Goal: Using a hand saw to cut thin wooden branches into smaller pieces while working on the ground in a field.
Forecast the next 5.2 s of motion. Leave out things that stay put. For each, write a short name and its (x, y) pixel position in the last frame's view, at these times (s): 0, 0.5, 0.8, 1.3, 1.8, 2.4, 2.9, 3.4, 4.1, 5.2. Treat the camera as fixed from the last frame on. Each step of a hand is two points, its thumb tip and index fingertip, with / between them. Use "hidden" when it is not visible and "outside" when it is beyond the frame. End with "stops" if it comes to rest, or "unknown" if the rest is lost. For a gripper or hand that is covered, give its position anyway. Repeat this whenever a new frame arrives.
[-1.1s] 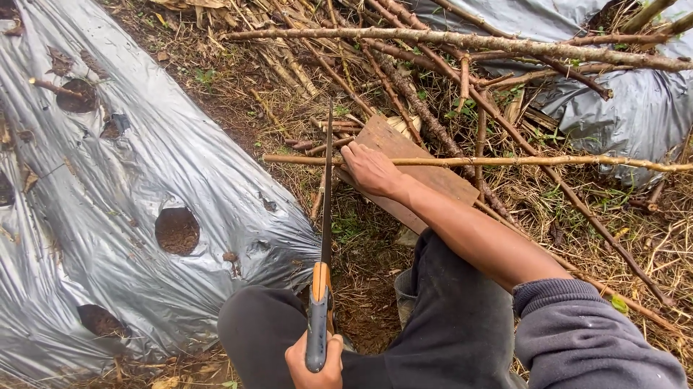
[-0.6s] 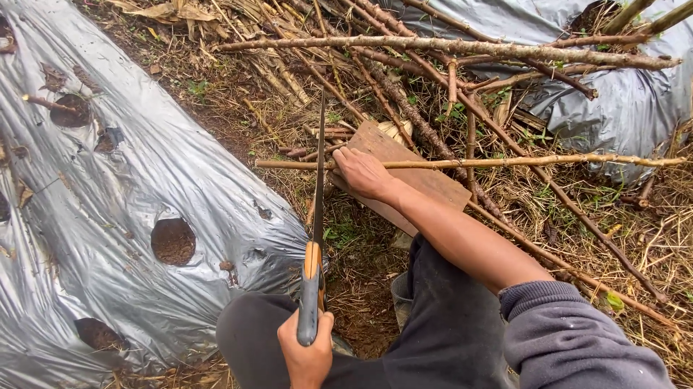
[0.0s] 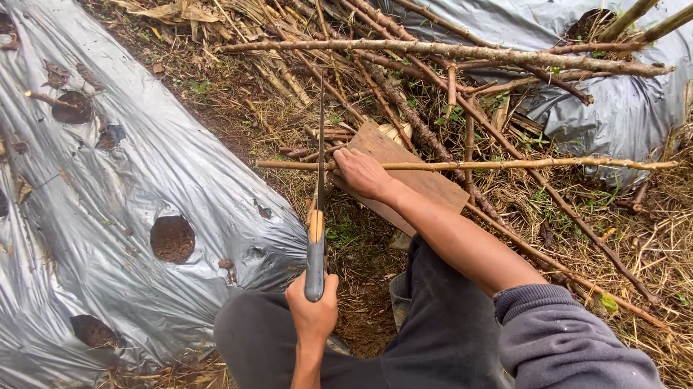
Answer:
hand saw with orange and grey handle: (317, 211) (312, 220) (312, 218) (314, 217) (311, 225) (308, 209) (309, 249) (310, 226) (307, 254) (316, 194)
left hand: (330, 277)/(329, 285) (325, 289)/(324, 300) (322, 287)/(323, 296) (326, 284)/(326, 295) (320, 297)/(319, 311) (313, 274)/(308, 292) (316, 330)/(317, 341) (319, 294)/(319, 304) (310, 333)/(310, 350) (321, 257)/(317, 281)

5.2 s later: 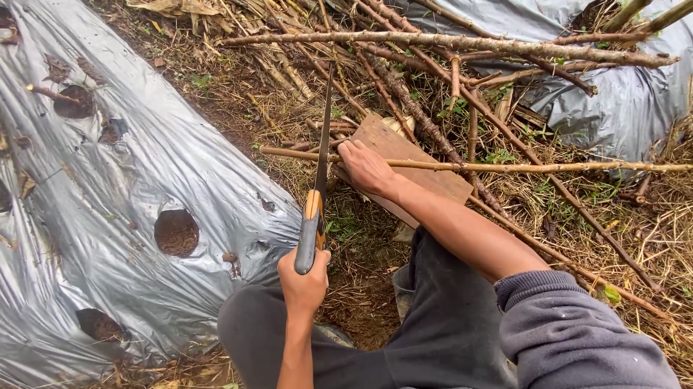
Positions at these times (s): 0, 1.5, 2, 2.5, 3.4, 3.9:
hand saw with orange and grey handle: (317, 190) (307, 193) (235, 173) (219, 187) (297, 192) (324, 199)
long thin tan branch: (474, 168) (504, 170) (499, 161) (437, 159) (452, 160) (454, 158)
left hand: (323, 253)/(319, 277) (308, 251)/(305, 273) (244, 227)/(240, 245) (236, 231)/(239, 251) (307, 259)/(309, 275) (334, 266)/(331, 280)
right hand: (338, 164)/(344, 157) (336, 164)/(341, 157) (388, 179)/(393, 153) (342, 165)/(343, 155) (337, 163)/(340, 155) (337, 161)/(343, 153)

